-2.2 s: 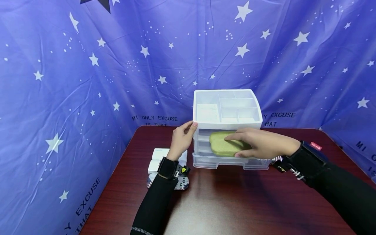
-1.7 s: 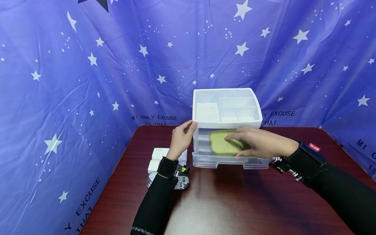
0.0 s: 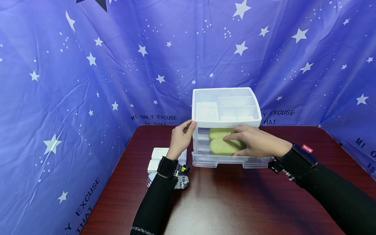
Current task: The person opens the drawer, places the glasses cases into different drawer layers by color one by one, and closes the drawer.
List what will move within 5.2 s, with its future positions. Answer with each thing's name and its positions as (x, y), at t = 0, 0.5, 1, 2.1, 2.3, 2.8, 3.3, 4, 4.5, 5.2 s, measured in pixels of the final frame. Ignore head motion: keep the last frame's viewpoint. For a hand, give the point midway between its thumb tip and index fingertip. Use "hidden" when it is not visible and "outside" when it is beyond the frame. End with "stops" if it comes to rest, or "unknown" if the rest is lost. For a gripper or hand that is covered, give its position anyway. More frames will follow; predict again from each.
green glasses case: (235, 146) (235, 147) (235, 146) (235, 146) (235, 146) (235, 146) (235, 146) (235, 143) (235, 141) (234, 138)
clear plastic drawer: (230, 151) (230, 151) (230, 151) (230, 151) (230, 151) (231, 152) (230, 151) (230, 148) (230, 146) (229, 143)
right hand: (234, 150) (237, 148) (239, 145) (234, 155) (234, 157) (237, 160) (237, 159) (236, 155) (236, 153) (233, 149)

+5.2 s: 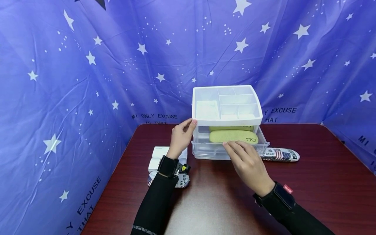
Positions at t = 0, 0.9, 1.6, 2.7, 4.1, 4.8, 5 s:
green glasses case: (234, 136) (233, 132) (232, 129) (231, 127) hidden hidden hidden
clear plastic drawer: (229, 142) (228, 138) (227, 136) (226, 133) stops
right hand: (233, 148) (233, 141) (233, 136) (232, 131) (229, 128) (228, 137) (228, 140)

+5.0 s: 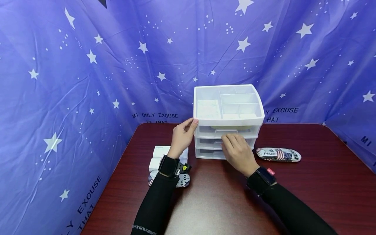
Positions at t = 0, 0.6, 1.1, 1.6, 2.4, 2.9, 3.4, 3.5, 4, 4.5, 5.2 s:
right hand: (229, 140) (230, 140) (229, 139) (230, 140) (230, 142) (229, 142) (229, 142) (229, 143) (230, 145) (232, 148) (234, 153)

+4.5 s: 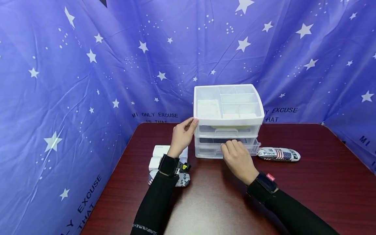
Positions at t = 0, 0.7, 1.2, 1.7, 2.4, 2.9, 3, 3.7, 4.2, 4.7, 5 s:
clear plastic drawer: (227, 148) (227, 150) (227, 152) (228, 154) (228, 156) (228, 158) stops
right hand: (232, 148) (234, 152) (235, 154) (235, 156) (235, 159) (235, 163) (235, 163) (234, 167) (235, 168) (230, 169) (237, 161)

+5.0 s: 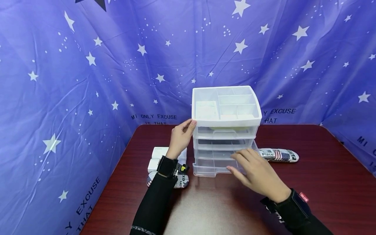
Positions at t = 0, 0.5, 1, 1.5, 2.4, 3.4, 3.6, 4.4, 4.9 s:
flag-print glasses case: (277, 155) (277, 155) (277, 155) (277, 155) (278, 157) (278, 157) (280, 153) (288, 140) (285, 139)
right hand: (235, 162) (263, 141) (273, 143) (274, 152) (279, 158) (282, 160) (286, 157) (295, 144) (292, 143)

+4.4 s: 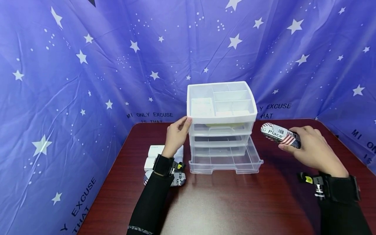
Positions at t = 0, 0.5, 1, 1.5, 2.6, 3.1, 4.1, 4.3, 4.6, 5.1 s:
flag-print glasses case: (283, 136) (279, 135) (263, 135) (247, 137) (226, 142) (224, 145) (224, 149) stops
right hand: (290, 139) (287, 139) (270, 139) (255, 139) (233, 144) (231, 148) (231, 152) (230, 153) (230, 154) (233, 153)

